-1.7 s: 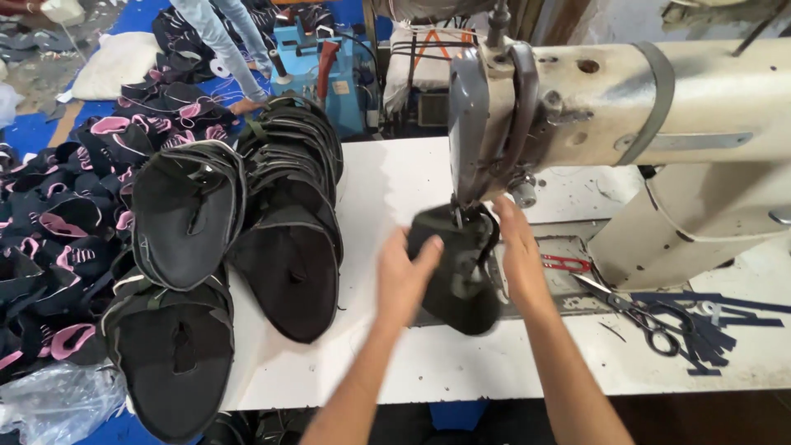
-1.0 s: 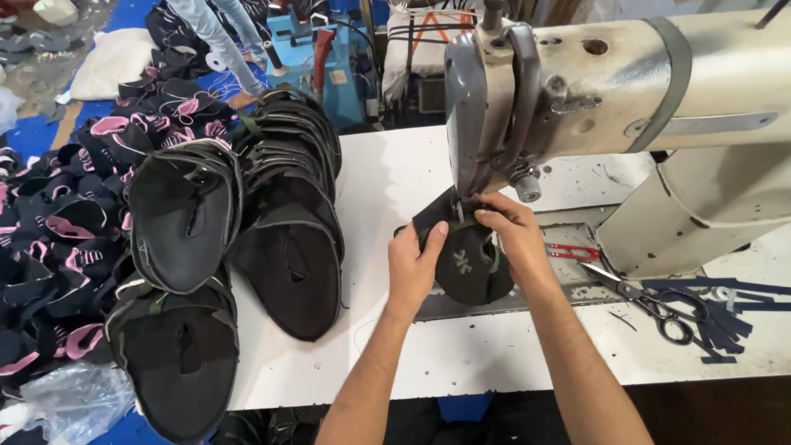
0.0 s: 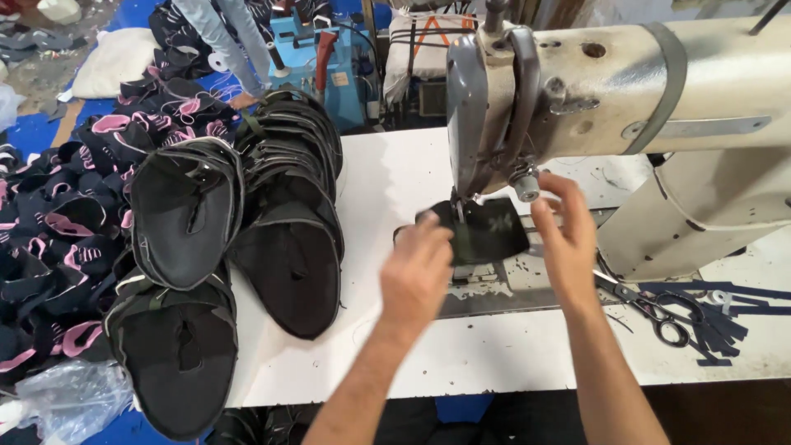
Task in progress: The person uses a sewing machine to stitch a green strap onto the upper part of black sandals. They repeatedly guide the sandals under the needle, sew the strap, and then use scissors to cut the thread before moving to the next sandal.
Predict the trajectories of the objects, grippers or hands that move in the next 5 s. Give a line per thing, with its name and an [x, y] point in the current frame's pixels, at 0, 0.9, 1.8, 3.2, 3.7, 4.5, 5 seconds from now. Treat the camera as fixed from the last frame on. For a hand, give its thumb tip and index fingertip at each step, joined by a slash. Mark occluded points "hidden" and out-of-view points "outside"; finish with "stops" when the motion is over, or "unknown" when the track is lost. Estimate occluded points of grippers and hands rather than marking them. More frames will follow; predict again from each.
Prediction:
black shoe upper with green strap: [476, 231] [465, 219] [451, 207] stops
black shoe upper with green strap: [288, 266] [288, 266] [285, 260] [396, 302] [406, 318] [471, 277] [465, 264]
left hand: [437, 251]/[441, 244] [448, 236]/[450, 234] [324, 233]/[297, 217] [431, 349]/[432, 320] [436, 343]/[408, 311] [460, 257]/[442, 240] [448, 219]/[439, 217]
right hand: [526, 209]/[523, 191] [501, 262]/[468, 237] unknown

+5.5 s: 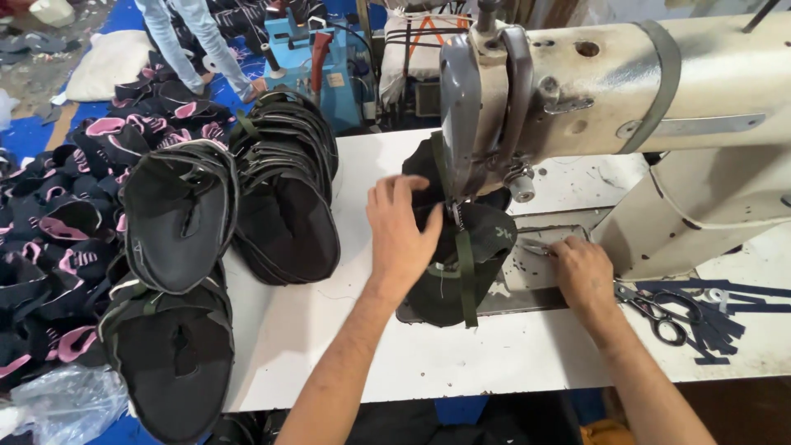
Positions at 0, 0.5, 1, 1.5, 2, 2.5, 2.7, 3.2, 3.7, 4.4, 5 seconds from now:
black shoe upper with green strap: [433, 167] [443, 156] [440, 152] [439, 150] [381, 102] hidden hidden hidden hidden hidden hidden
red thread snips: [544, 250] [558, 199] [544, 230] [532, 255] [523, 275] [540, 253] [540, 253] [540, 253] [540, 253] [540, 253] [533, 267]
left hand: [436, 208]/[423, 185] [466, 173]/[448, 141] [463, 166]/[438, 137] [459, 163]/[435, 134] [446, 232]/[441, 212] [444, 269]/[452, 260] [439, 271]/[449, 263] [441, 255]/[450, 247] [446, 258]/[454, 247] [443, 250]/[451, 243] [446, 249]/[452, 243]
right hand: [556, 257]/[554, 251] [557, 210]/[564, 196] [499, 206]/[499, 193] [487, 198]/[474, 184] [537, 260]/[538, 254] [474, 222]/[477, 198] [472, 224]/[478, 202] [471, 205]/[475, 200] [471, 236]/[478, 200] [475, 220]/[481, 208] [552, 270]/[556, 250]

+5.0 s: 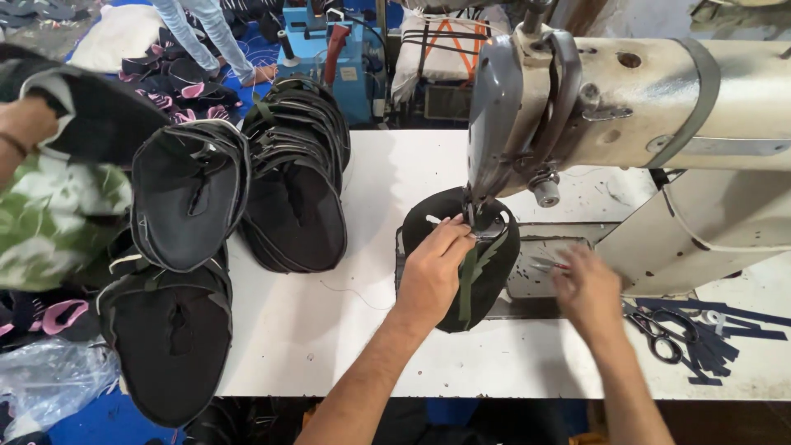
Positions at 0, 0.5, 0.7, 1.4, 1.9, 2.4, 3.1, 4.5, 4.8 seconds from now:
black shoe upper with green strap: [465, 257] [465, 253] [461, 257] [460, 241] [461, 239] [485, 247] [478, 224] [446, 231] [440, 227]
red thread snips: [550, 265] [574, 265] stops
left hand: [463, 242]/[471, 237] [457, 231]/[467, 224] [450, 179]/[451, 157] [454, 217]/[430, 213] [408, 224]/[402, 209] [455, 271]/[460, 235] [458, 242]/[456, 221] [474, 291]/[464, 255] [379, 243]/[388, 228]
right hand: [561, 271]/[566, 252] [732, 275]/[775, 237] [715, 270]/[763, 230] [730, 255]/[755, 240] [718, 259]/[762, 235] [612, 262]/[642, 229] [486, 256]/[489, 215] [721, 269]/[777, 246] [644, 244]/[671, 223]

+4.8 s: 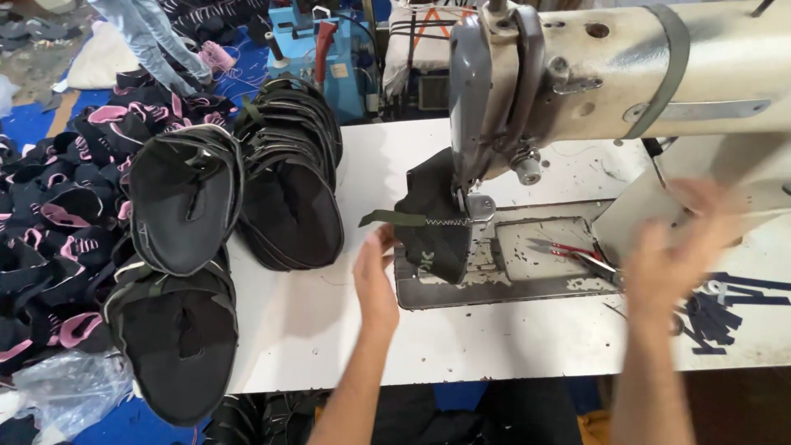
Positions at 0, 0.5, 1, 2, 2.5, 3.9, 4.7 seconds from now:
black shoe upper with green strap: [436, 220] [445, 217] [442, 215] [444, 214] [450, 208] [438, 207] [474, 236]
left hand: [377, 238]/[385, 223] [450, 225]/[449, 218] [448, 223]/[444, 220] [436, 210]/[421, 189] [441, 202]/[426, 181] [429, 203]/[413, 183] [446, 212]/[433, 192]
right hand: [641, 226]/[666, 203] [465, 263]/[467, 276] [483, 224]/[498, 197] [477, 216]/[484, 191] [480, 210]/[488, 187] [716, 251]/[763, 227] [525, 228]/[525, 217]

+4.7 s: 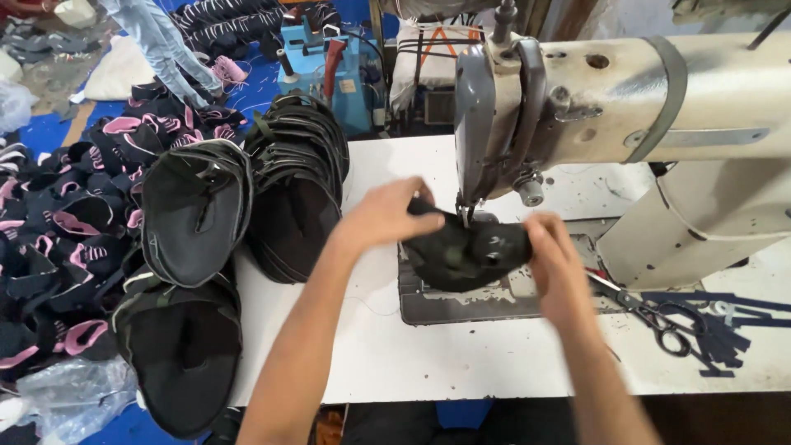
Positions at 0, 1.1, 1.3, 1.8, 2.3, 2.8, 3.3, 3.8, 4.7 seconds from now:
black shoe upper with green strap: [467, 247] [454, 240] [450, 241] [456, 235] [452, 240] [457, 252] [458, 254] [448, 260] [455, 250]
left hand: [440, 223]/[427, 203] [459, 270]/[463, 264] [451, 263]/[459, 258] [443, 246]/[451, 237] [450, 256]/[456, 250] [451, 234]/[460, 230] [448, 236]/[457, 230] [448, 204]/[443, 207] [438, 218]/[427, 217]
right hand: [517, 241]/[518, 229] [482, 230]/[495, 217] [480, 225]/[491, 213] [479, 210]/[485, 203] [477, 207]/[482, 200] [485, 198]/[483, 191] [726, 257]/[754, 223] [507, 236]/[498, 212] [479, 202]/[468, 202]

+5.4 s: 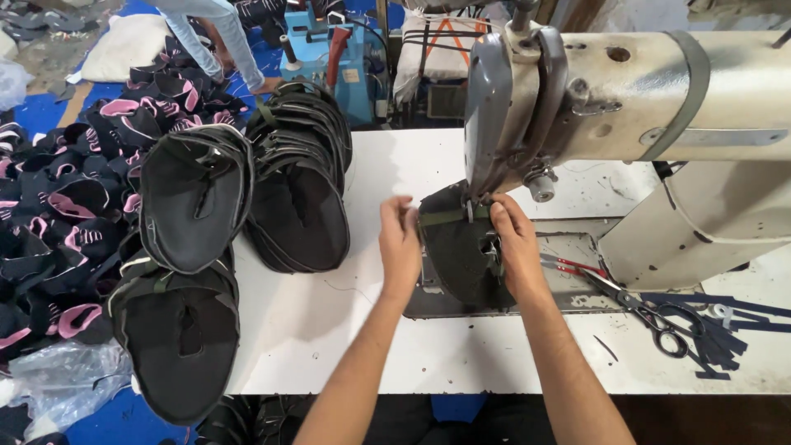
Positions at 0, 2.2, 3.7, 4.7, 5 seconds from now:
black shoe upper with green strap: [463, 245] [471, 204] stops
black shoe upper with green strap: [194, 201] [194, 201] [456, 326] [421, 302] [430, 320]
left hand: [413, 212]/[412, 202] [221, 209]/[164, 220] [418, 376]/[433, 341] [447, 330]/[439, 305] [465, 371]/[448, 329]

